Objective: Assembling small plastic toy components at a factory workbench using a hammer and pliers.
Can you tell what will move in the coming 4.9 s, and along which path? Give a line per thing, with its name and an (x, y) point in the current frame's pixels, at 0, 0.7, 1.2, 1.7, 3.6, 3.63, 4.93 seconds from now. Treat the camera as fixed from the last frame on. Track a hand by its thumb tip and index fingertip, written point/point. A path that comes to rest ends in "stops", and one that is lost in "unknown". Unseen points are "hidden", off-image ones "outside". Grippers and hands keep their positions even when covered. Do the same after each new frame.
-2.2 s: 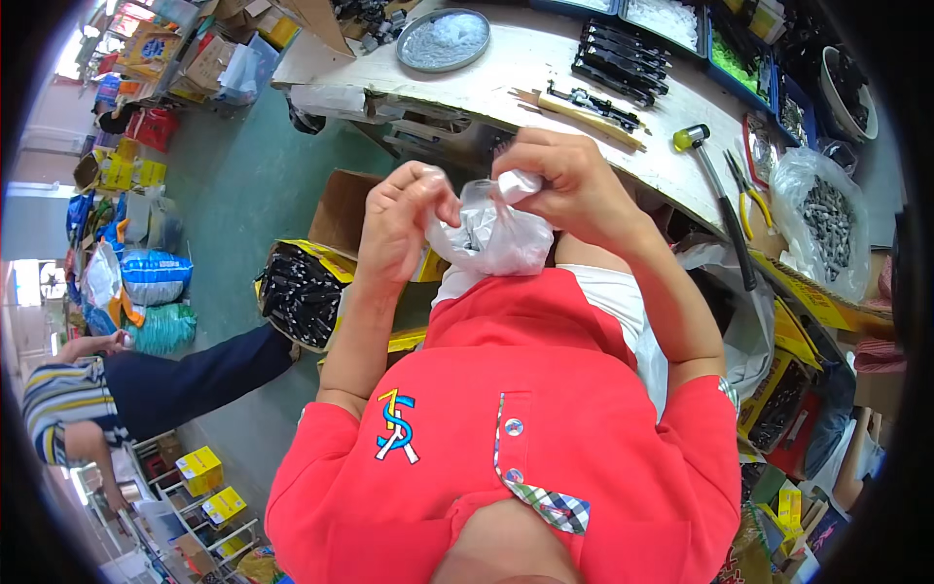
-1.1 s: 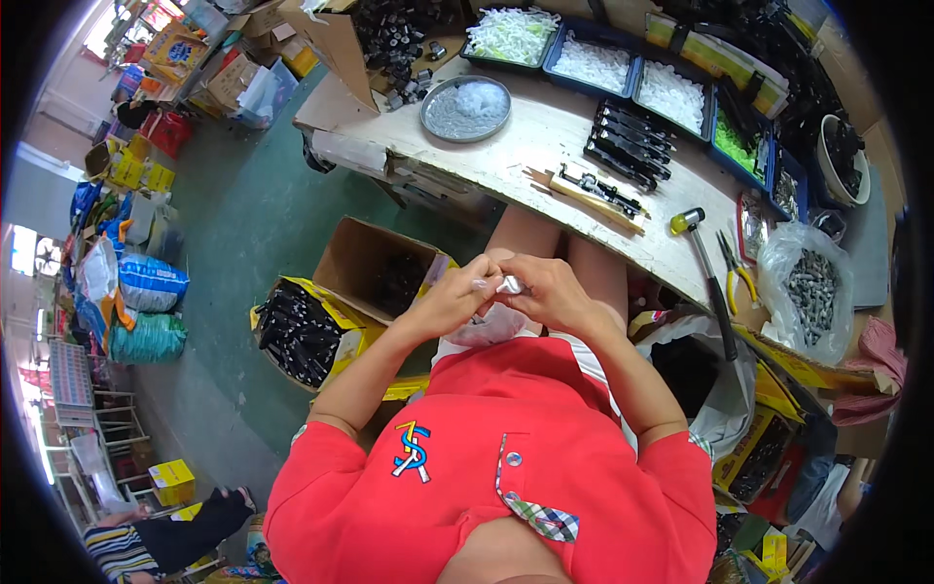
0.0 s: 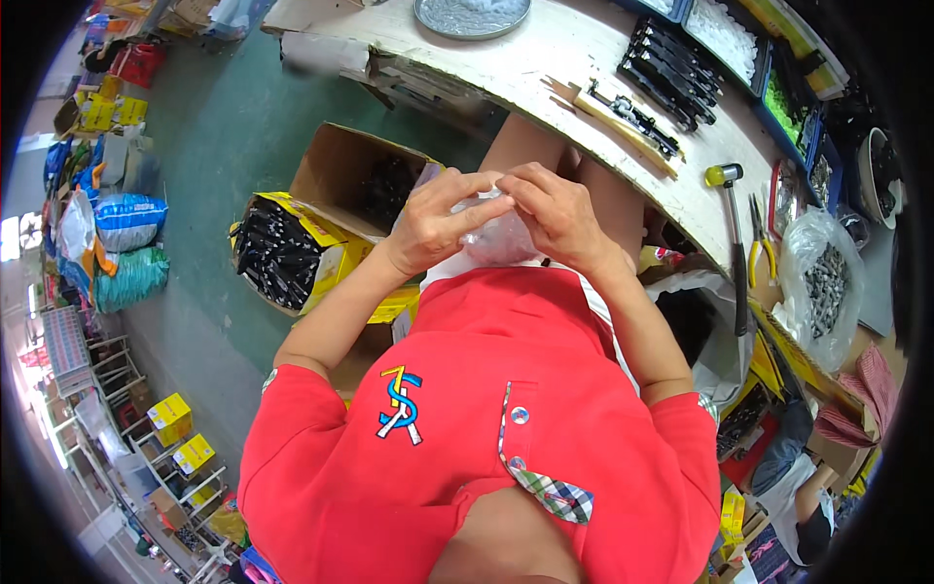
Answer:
small translucent plastic bag: (496, 234) (493, 222) (500, 219) (503, 225) (444, 133) (445, 129) (423, 33)
crumpled white tissue: hidden hidden hidden (536, 178) hidden hidden (334, 19)
left hand: (477, 217)/(508, 199) (489, 204)/(487, 194) (499, 192)/(490, 186) (494, 215)/(502, 211) (434, 144)/(431, 137) (435, 141)/(432, 136) (428, 43)/(421, 46)
right hand: (515, 202)/(510, 189) (511, 198)/(511, 186) (531, 193)/(519, 185) (517, 179)/(511, 175) (354, 30)/(317, 13) (354, 29)/(320, 12) (361, 37)/(325, 14)

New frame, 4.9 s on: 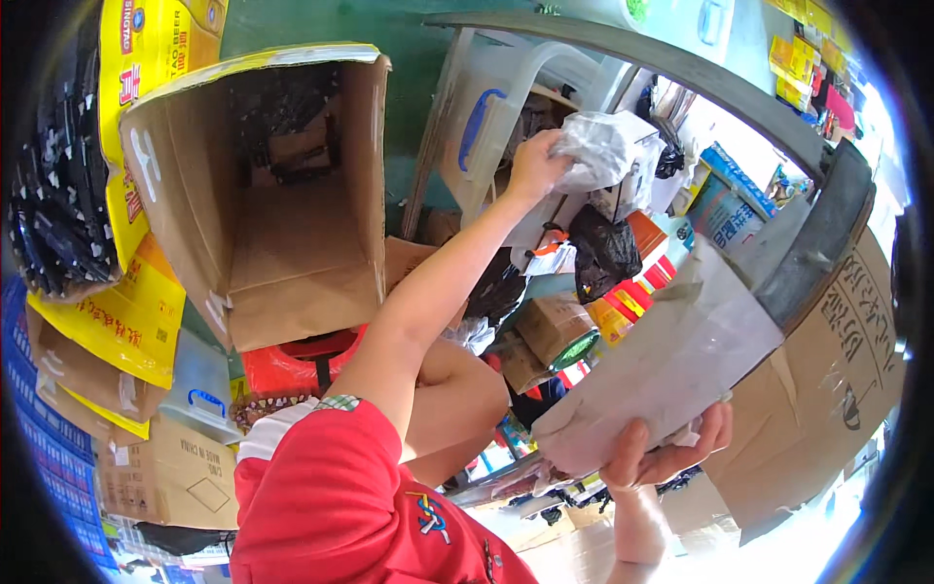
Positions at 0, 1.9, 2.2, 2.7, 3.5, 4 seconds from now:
crumpled white tissue: (683, 435) (657, 424) (700, 503) (536, 579) (476, 560) (447, 560)
left hand: (574, 160)/(569, 136) (624, 218)/(622, 218) (472, 314)/(480, 302) (517, 514)/(532, 505) (490, 526)/(492, 515) (438, 522)/(443, 517)
right hand: (626, 425)/(713, 409) (613, 413)/(692, 395) (653, 376)/(715, 382) (512, 538)/(534, 526) (466, 523)/(468, 518) (447, 524)/(448, 518)

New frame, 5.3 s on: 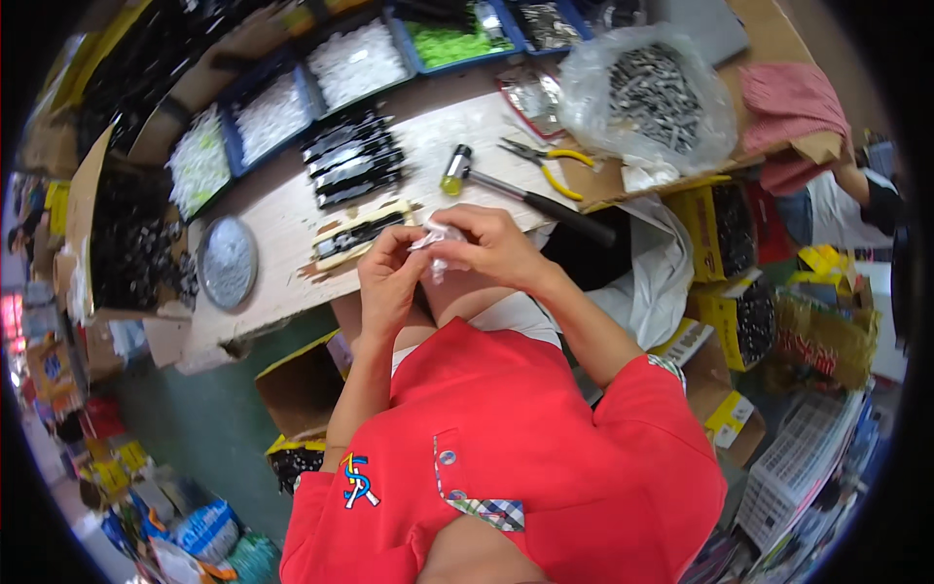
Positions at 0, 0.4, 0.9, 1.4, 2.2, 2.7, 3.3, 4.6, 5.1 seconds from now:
crumpled white tissue: (442, 245) (583, 163) (623, 168) (656, 174) stops
left hand: (425, 249)/(423, 238) (395, 256)/(403, 245) (303, 284)/(307, 276) (183, 209)/(181, 206) (184, 157)/(182, 152) (192, 152)/(191, 138) (294, 113)/(292, 98) (457, 52)/(462, 50) (461, 41)/(465, 29)
right hand: (447, 240)/(444, 217) (596, 180)/(590, 165) (614, 163)/(624, 158) (514, 192)/(516, 180) (526, 193)/(531, 185) (528, 190)/(532, 184) (508, 185)/(512, 182) (546, 173)/(549, 169) (529, 89)/(529, 85)

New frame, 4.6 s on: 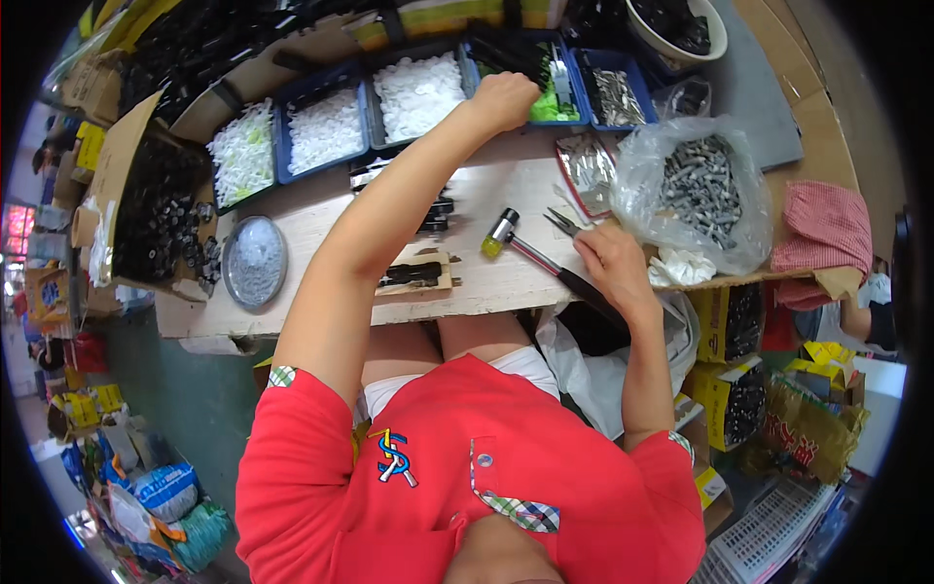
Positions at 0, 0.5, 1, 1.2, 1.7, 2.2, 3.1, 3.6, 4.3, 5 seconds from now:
small green plastic piece: hidden hidden hidden (429, 215) (377, 298) (375, 299) (370, 300) (372, 298) (372, 289) (384, 275)
left hand: (518, 104)/(523, 102) (524, 93)/(531, 80) (488, 108)/(494, 97) (425, 215)/(432, 196) (376, 293)/(382, 278) (378, 292)/(385, 280) (375, 292)/(380, 282) (379, 291)/(382, 280) (386, 290)/(383, 282) (396, 280)/(392, 277)
right hand: (581, 249)/(585, 245) (581, 158)/(581, 152) (589, 172)/(580, 157) (549, 184)/(542, 182) (420, 283)/(402, 277) (413, 283)/(390, 278) (416, 277)/(389, 277) (403, 293)/(385, 279) (400, 289)/(395, 280) (409, 271)/(408, 268)

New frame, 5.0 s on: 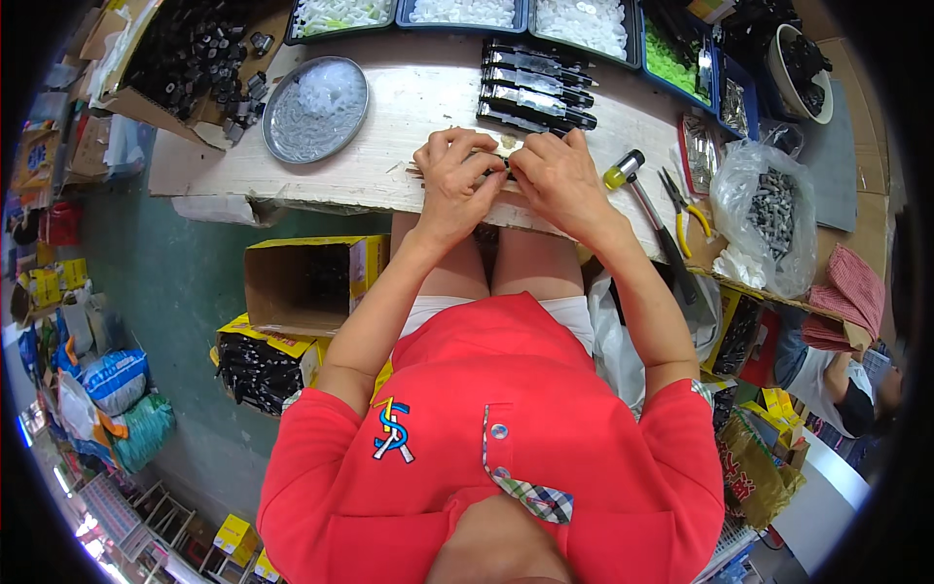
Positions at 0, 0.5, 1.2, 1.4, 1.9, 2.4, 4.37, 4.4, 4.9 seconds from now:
small white plastic piece: hidden hidden hidden hidden hidden outside (477, 134) (480, 134) (490, 142)
left hand: (499, 177)/(498, 172) (501, 177)/(501, 171) (508, 180)/(510, 170) (505, 162)/(502, 146) (342, 38)/(364, 25) outside (453, 125)/(454, 117) (458, 127)/(459, 118) (471, 131)/(473, 127)
right hand: (521, 172)/(521, 169) (551, 157)/(550, 150) (764, 207)/(764, 201) (744, 230)/(751, 213) (738, 227)/(737, 217) (745, 209)/(743, 201) (527, 160)/(532, 141) (529, 161)/(535, 141) (536, 169)/(540, 153)

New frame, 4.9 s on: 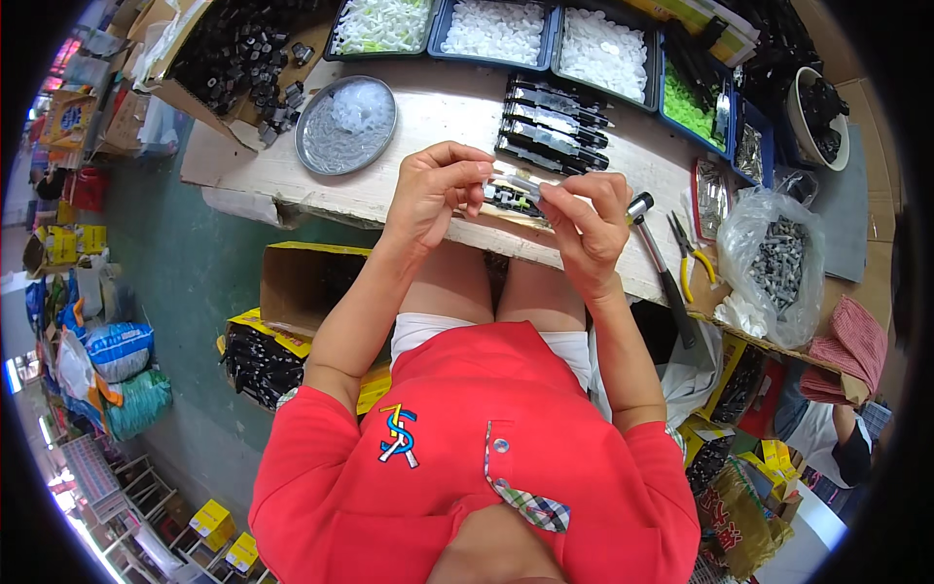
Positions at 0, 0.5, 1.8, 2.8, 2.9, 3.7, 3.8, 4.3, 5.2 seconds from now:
small gray cylindrical part: (527, 185) (531, 194) (550, 208) (548, 208) (548, 208) (546, 206) (546, 205) (547, 209) (550, 217)
small white plastic piece: (502, 175) (517, 188) (526, 199) (526, 199) (527, 199) (526, 198) (525, 197) (529, 202) (528, 208)
left hand: (485, 163)/(488, 159) (503, 177)/(508, 173) (516, 213)/(518, 189) (518, 211)/(516, 200) (519, 210)/(516, 192) (519, 211)/(518, 191) (519, 211)/(518, 191) (518, 211)/(515, 205) (510, 214)/(509, 208)
right hand: (543, 204)/(546, 190) (552, 215)/(542, 198) (565, 220)/(563, 206) (565, 220)/(564, 207) (564, 221)/(564, 206) (564, 217)/(563, 204) (563, 216)/(562, 204) (566, 218)/(562, 205) (652, 159)/(647, 150)

